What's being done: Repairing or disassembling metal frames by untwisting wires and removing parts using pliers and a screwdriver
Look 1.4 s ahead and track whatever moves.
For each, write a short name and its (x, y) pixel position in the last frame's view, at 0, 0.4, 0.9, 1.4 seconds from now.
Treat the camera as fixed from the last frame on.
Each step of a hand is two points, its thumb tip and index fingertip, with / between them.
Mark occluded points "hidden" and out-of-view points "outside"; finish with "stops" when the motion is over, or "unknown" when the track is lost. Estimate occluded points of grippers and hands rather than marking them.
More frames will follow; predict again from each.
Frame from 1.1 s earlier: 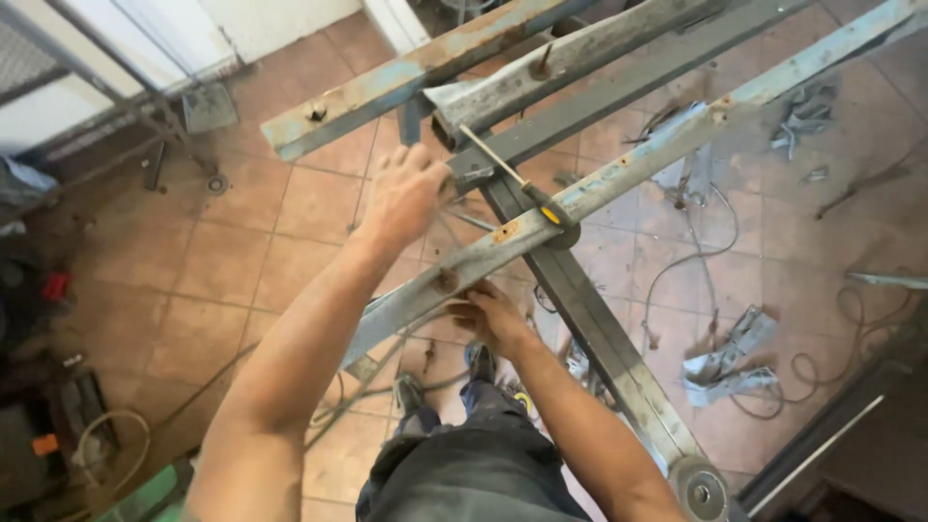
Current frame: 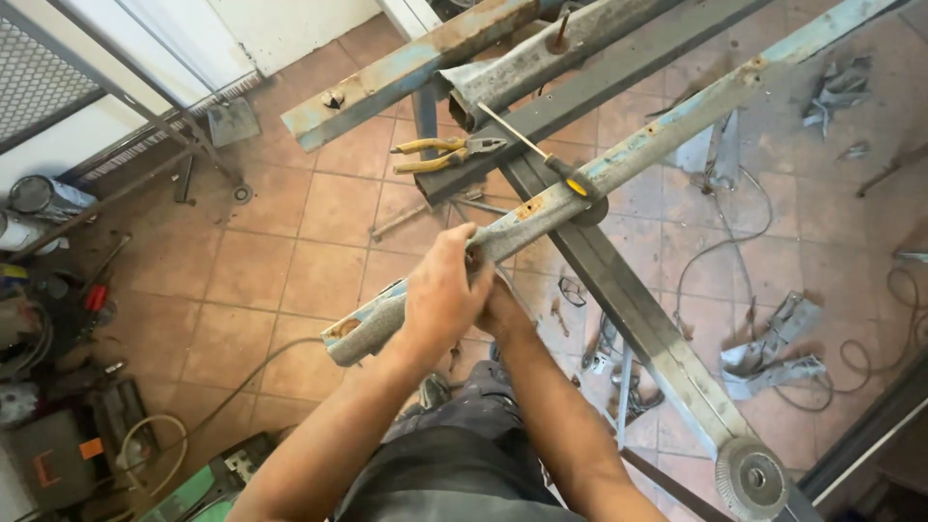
small rusty bolt: (471, 260) (466, 254) (469, 262) (440, 269)
left hand: (488, 266)/(473, 229) (483, 257)/(475, 244) stops

